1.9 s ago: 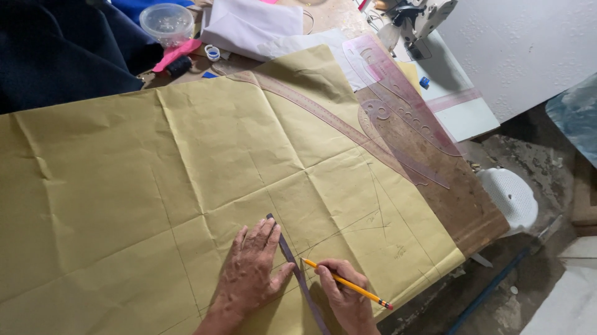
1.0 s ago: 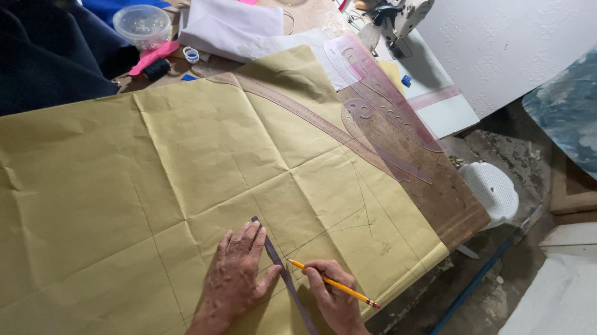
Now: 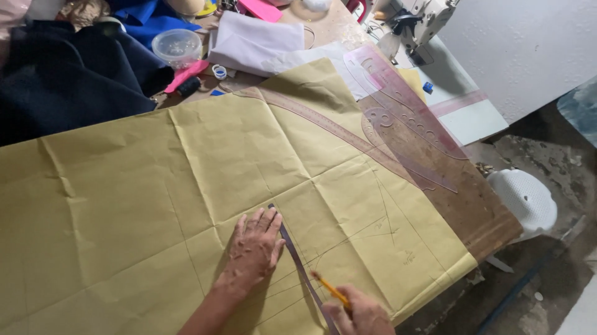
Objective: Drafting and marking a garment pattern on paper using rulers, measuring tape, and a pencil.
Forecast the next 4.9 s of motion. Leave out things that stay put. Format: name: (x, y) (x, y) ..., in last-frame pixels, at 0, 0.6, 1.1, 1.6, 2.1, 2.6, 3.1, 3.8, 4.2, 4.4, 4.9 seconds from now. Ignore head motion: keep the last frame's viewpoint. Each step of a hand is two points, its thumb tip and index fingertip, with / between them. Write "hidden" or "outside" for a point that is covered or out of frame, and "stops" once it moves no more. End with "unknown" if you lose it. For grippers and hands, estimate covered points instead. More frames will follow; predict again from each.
yellow pencil: (333, 291) (316, 305) (310, 312) (309, 305) (305, 308) (305, 307) (305, 307) (306, 306) (308, 309) (307, 309) (376, 218)
left hand: (283, 243)/(280, 215) (294, 252)/(314, 249) (292, 254)/(301, 251) (290, 248)/(295, 238) (300, 255)/(286, 226) (302, 254)/(284, 216) (301, 253)/(284, 216) (302, 254)/(285, 216) stops
right hand: (326, 299)/(333, 298) (341, 301)/(322, 280) (336, 309)/(314, 285) (335, 304)/(313, 277) (328, 310)/(312, 282) (328, 310)/(312, 282) (325, 309)/(311, 283) (325, 310)/(312, 283) (327, 313)/(314, 285) (325, 310)/(314, 285) (354, 212)/(333, 229)

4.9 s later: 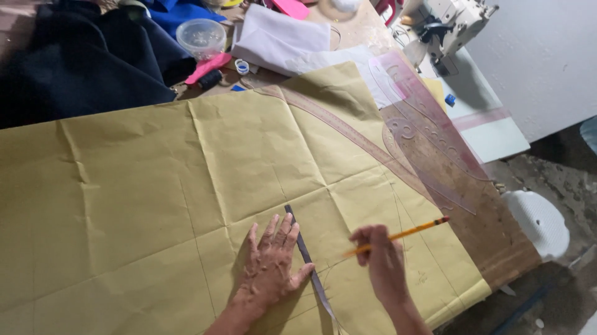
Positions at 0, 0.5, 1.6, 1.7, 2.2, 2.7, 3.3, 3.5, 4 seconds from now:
yellow pencil: (396, 236) (329, 202) (326, 234) (348, 238) (330, 289) (338, 277) (320, 295) (328, 292) (330, 294)
dark purple measuring tape: (312, 270) (307, 263) (306, 264) (308, 263) (313, 256) (313, 237) (306, 242) (306, 245) (300, 249)
left hand: (314, 267)/(298, 224) (314, 265)/(296, 222) (313, 268)/(297, 226) (312, 266)/(296, 227) (296, 237)/(290, 239) (292, 223)/(293, 197) (289, 240)/(304, 223) (292, 233)/(304, 227) (285, 244)/(296, 233)
right hand: (373, 228)/(349, 242) (301, 198)/(298, 204) (304, 209)/(302, 210) (323, 217)/(320, 209) (332, 283)/(328, 272) (331, 276)/(330, 277) (335, 283)/(331, 273) (339, 283)/(332, 274) (337, 287)/(326, 284)

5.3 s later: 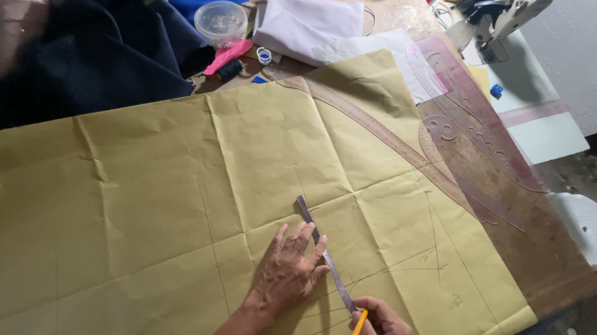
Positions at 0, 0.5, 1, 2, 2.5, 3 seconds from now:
yellow pencil: (360, 323) hidden hidden (350, 325) (350, 324) (426, 249)
left hand: (331, 268)/(323, 237) (324, 258)/(316, 233) stops

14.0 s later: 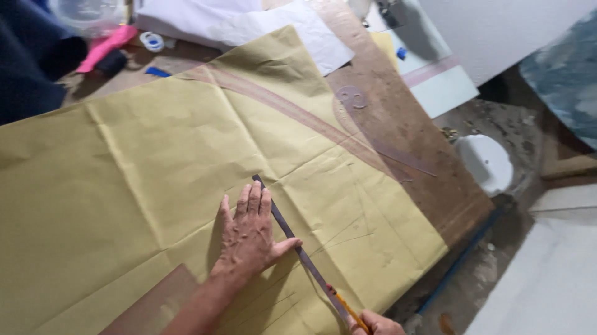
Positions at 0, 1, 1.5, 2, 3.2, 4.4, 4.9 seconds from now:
yellow pencil: (349, 310) (380, 287) (380, 289) (450, 216) (365, 155) (340, 185) (337, 168)
dark purple measuring tape: (302, 254) (338, 231) (337, 231) (335, 217) (325, 212) (320, 228) (320, 228)
wide pink transparent pattern ruler with cutouts: (154, 307) (154, 307) (154, 307) (154, 307) (154, 307) (282, 198) (276, 190)
left hand: (301, 246)/(265, 189) (336, 217)/(305, 165) (337, 218)/(304, 166) (339, 217)/(307, 164) (343, 232)/(310, 175) (304, 224)/(273, 202) (303, 208)/(263, 193)
right hand: (351, 319)/(359, 333) (376, 292)/(389, 313) (376, 294)/(394, 313) (440, 204)/(406, 224) (351, 143)/(348, 130) (334, 198)/(320, 180) (323, 174)/(313, 158)

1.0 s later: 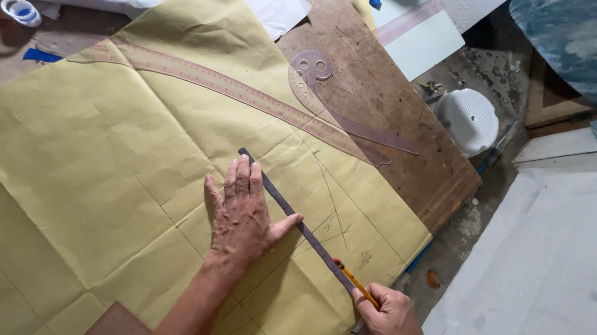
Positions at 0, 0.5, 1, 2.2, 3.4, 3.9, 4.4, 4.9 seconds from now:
yellow pencil: (358, 285) (358, 287) (431, 215) (328, 143) (304, 179) (297, 161) (298, 163) (314, 151)
dark purple measuring tape: (306, 232) (305, 232) (300, 220) (288, 214) (282, 236) stops
wide pink transparent pattern ruler with cutouts: (117, 322) (117, 322) (117, 322) (117, 322) (238, 199) (228, 193) (226, 190) (223, 194)
left hand: (301, 219)/(256, 162) (302, 220)/(255, 163) (305, 217)/(258, 160) (311, 233)/(263, 174) (265, 229)/(220, 213) (261, 213)/(205, 205) stops
right hand: (354, 291)/(369, 313) (355, 293)/(374, 314) (419, 201)/(380, 225) (310, 130)/(304, 112) (298, 195)/(279, 176) (281, 170)/(266, 152) (281, 169)/(267, 153) (298, 160)/(284, 139)

